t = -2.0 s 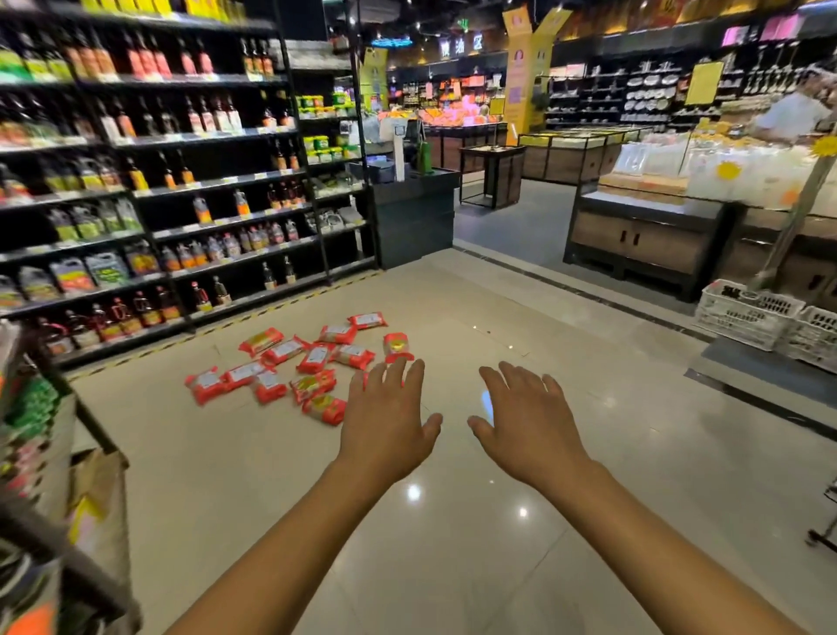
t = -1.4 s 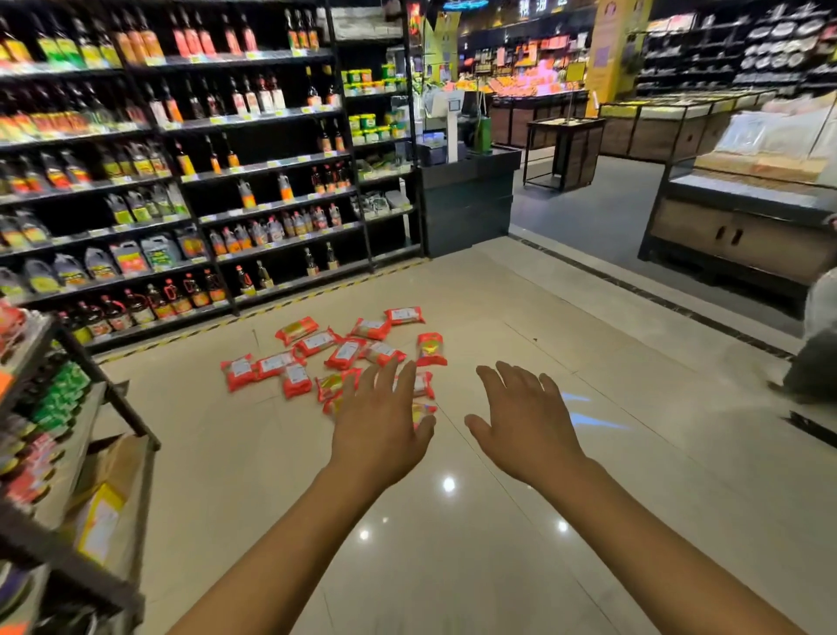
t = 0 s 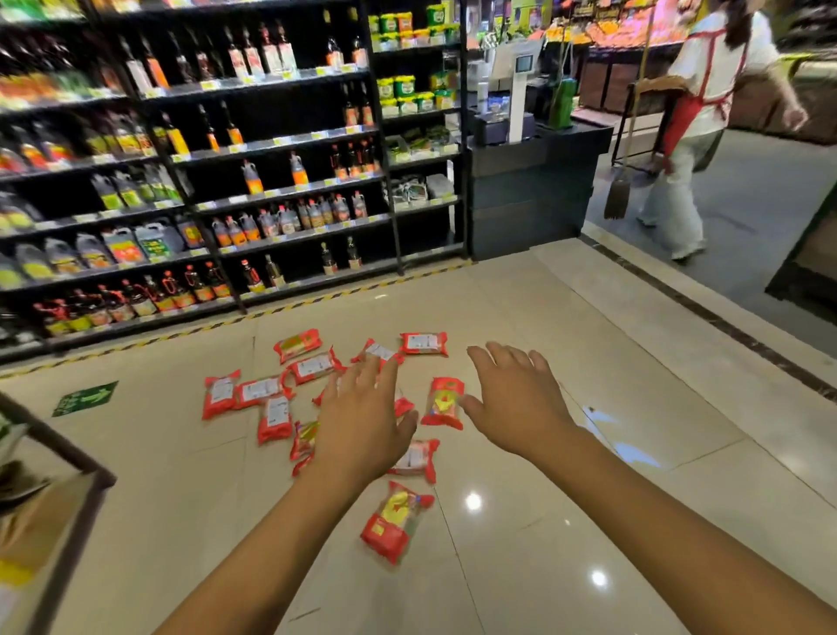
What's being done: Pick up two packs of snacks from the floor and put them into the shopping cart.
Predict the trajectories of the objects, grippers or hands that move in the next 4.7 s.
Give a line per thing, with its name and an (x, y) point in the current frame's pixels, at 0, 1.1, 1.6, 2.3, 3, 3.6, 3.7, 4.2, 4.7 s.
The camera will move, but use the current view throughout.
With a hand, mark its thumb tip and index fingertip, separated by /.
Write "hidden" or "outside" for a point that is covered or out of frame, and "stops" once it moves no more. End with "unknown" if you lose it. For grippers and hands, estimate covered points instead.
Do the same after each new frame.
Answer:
red snack pack with gold emblem: (396, 521) (396, 521) (396, 521) (397, 518) (333, 399) (88, 268) (16, 283) outside hidden
red snack pack with white label: (415, 458) (415, 458) (415, 458) (398, 453) (369, 365) (168, 232) (115, 230) outside outside
left hand: (419, 402)/(395, 349) (361, 388)/(341, 376) (388, 433)/(367, 429) (396, 507)/(381, 502) (331, 393)/(312, 407) (83, 257)/(19, 283) (8, 270)/outside outside unknown
right hand: (461, 390)/(471, 345) (392, 363)/(394, 347) (399, 402)/(402, 392) (407, 458)/(411, 439) (378, 373)/(386, 358) (193, 257)/(211, 231) (145, 260)/(163, 228) outside outside

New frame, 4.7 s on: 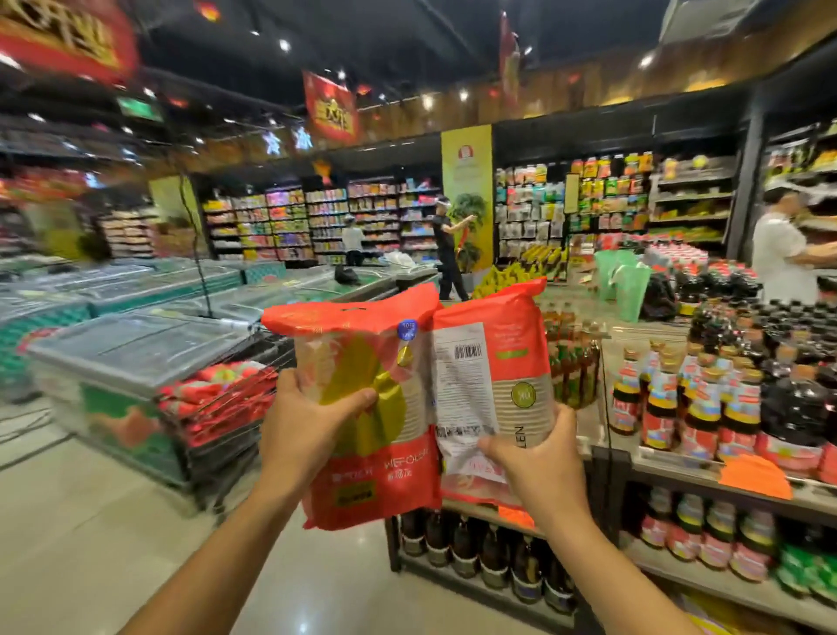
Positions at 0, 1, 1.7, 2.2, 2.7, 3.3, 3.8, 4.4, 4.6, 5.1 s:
red snack pack with gold emblem: (364, 408) (234, 379) (226, 341) (246, 309) (239, 307) (198, 303) (204, 300) (218, 299) (217, 300) (210, 325)
red snack pack with white label: (490, 397) (328, 351) (298, 326) (301, 299) (287, 299) (259, 292) (256, 292) (254, 290) (251, 295) (248, 316)
left hand: (381, 390)/(326, 373) (246, 356)/(186, 355) (234, 324)/(191, 330) (252, 298)/(217, 300) (244, 297)/(213, 302) (202, 296)/(176, 303) (208, 294)/(185, 300) (220, 293)/(201, 299) (218, 295)/(201, 302) (211, 321)/(197, 325)
right hand: (478, 444)/(529, 407) (321, 386)/(351, 356) (296, 348)/(319, 330) (298, 317)/(317, 302) (286, 316)/(303, 304) (259, 307)/(274, 297) (258, 304)/(269, 296) (257, 302)/(265, 294) (255, 306)/(263, 299) (250, 319)/(258, 315)

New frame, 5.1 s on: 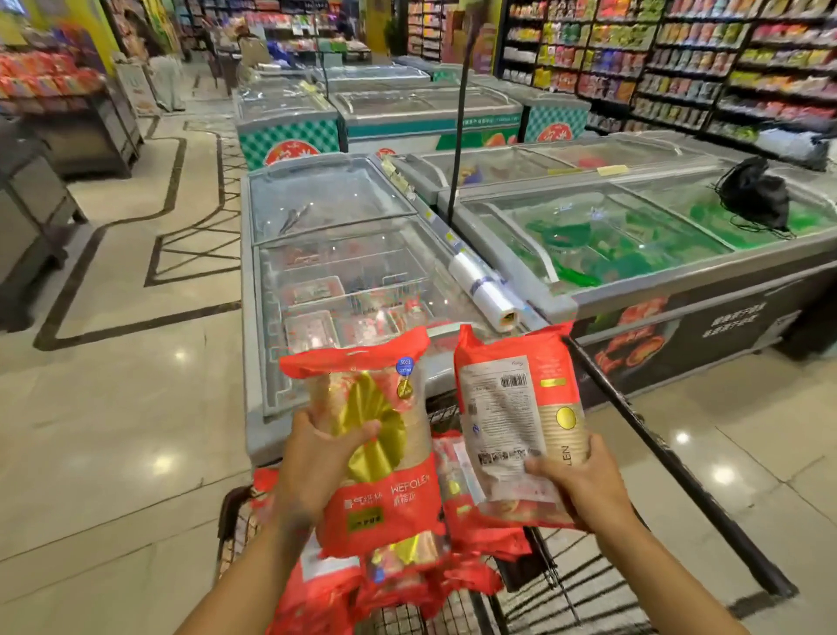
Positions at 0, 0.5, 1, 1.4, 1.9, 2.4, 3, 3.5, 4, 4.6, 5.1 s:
red snack pack with gold emblem: (370, 443) (396, 477) (403, 479) (412, 470) (402, 487) (402, 487) hidden hidden hidden hidden hidden
red snack pack with white label: (518, 426) (484, 458) (475, 466) (479, 449) (547, 475) hidden hidden hidden hidden hidden hidden
left hand: (378, 426)/(336, 410) (403, 444)/(356, 453) (405, 452)/(357, 457) (415, 444)/(372, 424) (427, 365)/(373, 316) (160, 447)/outside unknown
right hand: (522, 471)/(554, 440) (491, 480)/(506, 464) (489, 477)/(509, 466) (479, 448)/(489, 422) (434, 370)/(437, 309) (189, 438)/(174, 310) unknown

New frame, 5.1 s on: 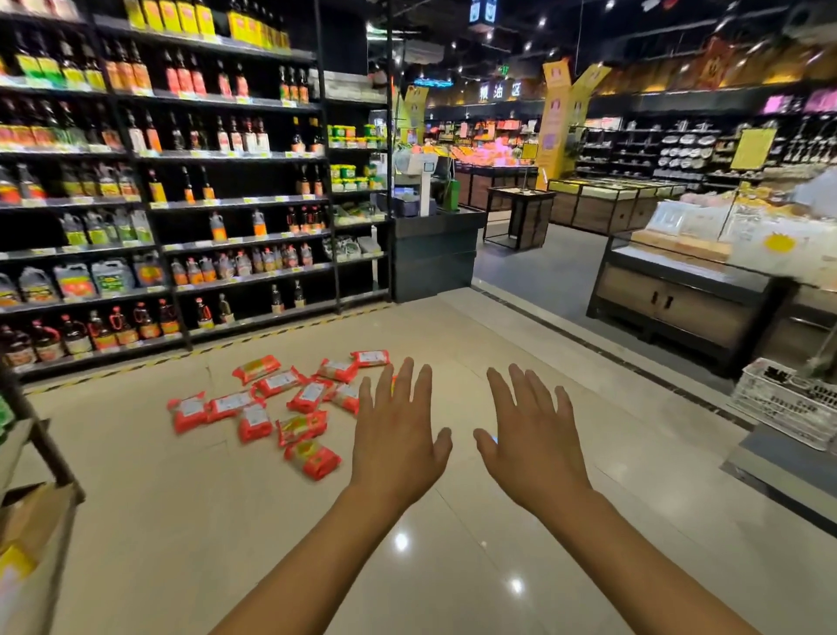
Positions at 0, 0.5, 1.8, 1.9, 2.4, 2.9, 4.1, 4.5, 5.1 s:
red snack pack with white label: (345, 398) (345, 398) (345, 398) (345, 398) (345, 398) (345, 398) (350, 393) (347, 416) (345, 353)
red snack pack with gold emblem: (398, 392) (398, 392) (398, 392) (398, 392) (398, 392) (398, 392) (397, 389) (402, 398) (379, 346)
left hand: (452, 416)/(425, 355) (423, 357)/(403, 316) (387, 263)/(373, 246) (385, 261)/(372, 245) (387, 261)/(376, 249) (387, 271)/(375, 263) (361, 369)/(348, 372) (356, 390)/(348, 398) (354, 329)/(341, 330)
right hand: (473, 418)/(493, 360) (443, 355)/(457, 318) (405, 264)/(409, 248) (403, 262)/(407, 248) (408, 261)/(411, 249) (407, 271)/(410, 264) (390, 365)/(401, 366) (392, 380)/(400, 386) (372, 323)/(381, 319)

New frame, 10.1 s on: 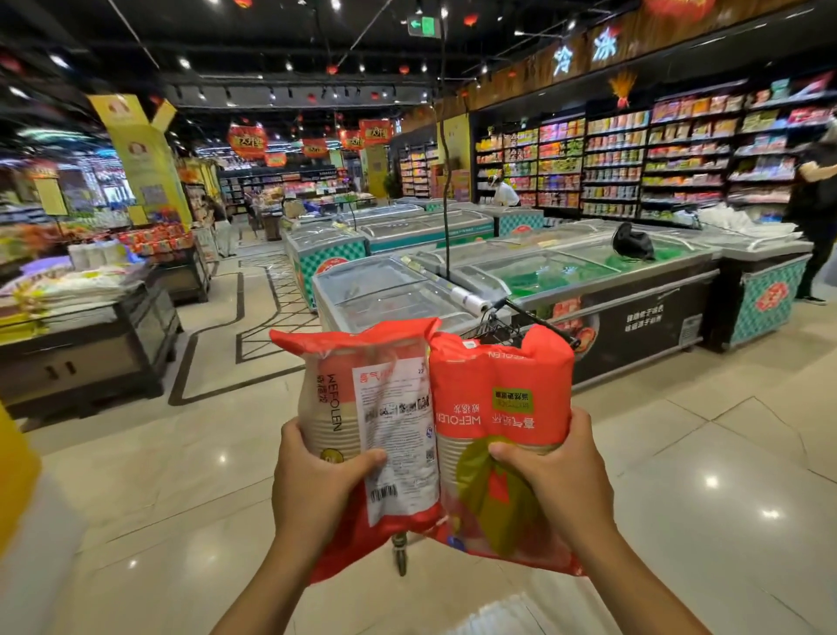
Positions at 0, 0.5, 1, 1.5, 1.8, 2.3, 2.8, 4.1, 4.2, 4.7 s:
red snack pack with white label: (368, 439) (403, 360) (405, 315) (406, 326) (409, 342) (403, 373) (401, 374) (382, 306) hidden hidden
red snack pack with gold emblem: (504, 445) (495, 368) (470, 318) (487, 312) (483, 320) (475, 349) (471, 343) hidden hidden hidden
left hand: (385, 455)/(327, 421) (414, 376)/(371, 355) (412, 321)/(383, 314) (410, 328)/(387, 322) (416, 331)/(397, 340) (407, 366)/(400, 365) (404, 363)/(389, 369) (302, 274)/(274, 256) (290, 276)/(259, 258) (255, 294)/(202, 292)
right hand: (485, 441)/(541, 409) (483, 366)/(521, 344) (463, 315)/(490, 302) (479, 307)/(501, 300) (477, 310)/(495, 311) (470, 341)/(482, 342) (471, 334)/(480, 331) (302, 274)/(300, 252) (289, 275)/(284, 253) (245, 298)/(224, 276)

